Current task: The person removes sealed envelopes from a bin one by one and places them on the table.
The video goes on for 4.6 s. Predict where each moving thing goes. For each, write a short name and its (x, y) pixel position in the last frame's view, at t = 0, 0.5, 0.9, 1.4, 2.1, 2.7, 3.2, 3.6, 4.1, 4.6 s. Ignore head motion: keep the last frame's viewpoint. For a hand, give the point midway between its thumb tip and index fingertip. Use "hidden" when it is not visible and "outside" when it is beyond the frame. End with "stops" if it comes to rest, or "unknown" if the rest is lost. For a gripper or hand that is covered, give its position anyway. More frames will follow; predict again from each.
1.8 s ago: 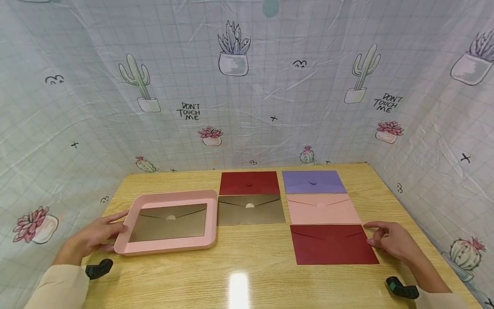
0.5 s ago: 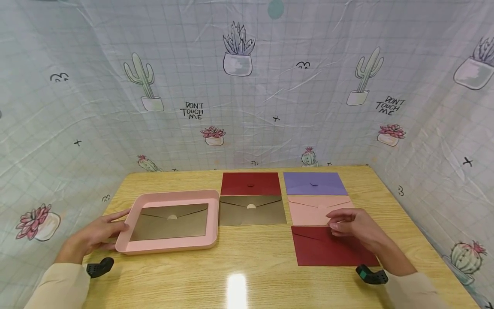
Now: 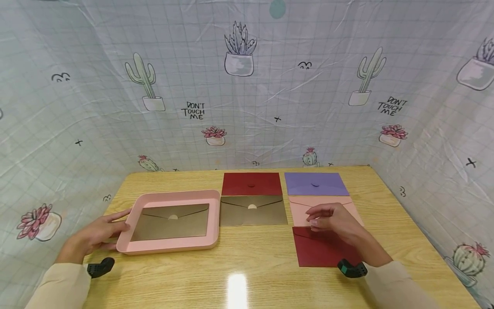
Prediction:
right hand: (309, 219) (293, 218) (281, 216) (269, 215) (252, 212) (235, 212) (224, 209) (216, 206) (205, 206) (199, 202)

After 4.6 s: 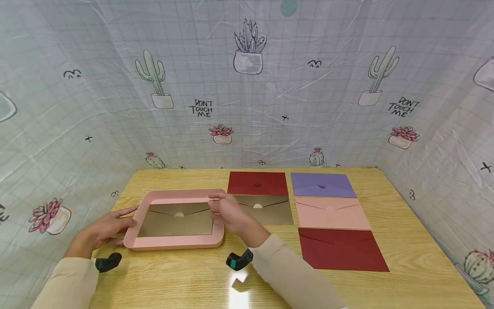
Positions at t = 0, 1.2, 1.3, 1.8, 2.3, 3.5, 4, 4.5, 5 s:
gold envelope: (177, 220) (177, 217) (177, 216) (175, 215) (174, 215) (185, 208) (199, 208) (215, 208) (228, 210)
right hand: (205, 200) (209, 196) (207, 197) (206, 200) (199, 203) (215, 198) (229, 198) (246, 199) (260, 202)

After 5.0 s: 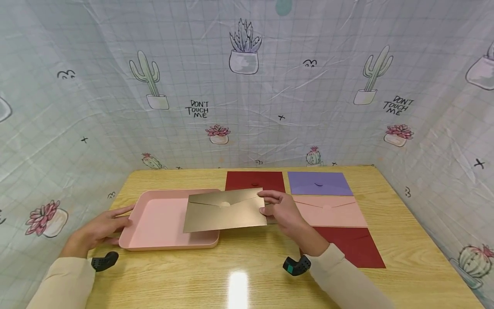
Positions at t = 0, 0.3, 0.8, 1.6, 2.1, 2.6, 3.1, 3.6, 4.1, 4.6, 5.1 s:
gold envelope: (225, 210) (232, 212) (243, 215) (257, 225) (264, 231) (262, 237) (260, 241) stops
right hand: (258, 202) (265, 204) (275, 207) (289, 219) (295, 224) (294, 231) (290, 234) (288, 236) stops

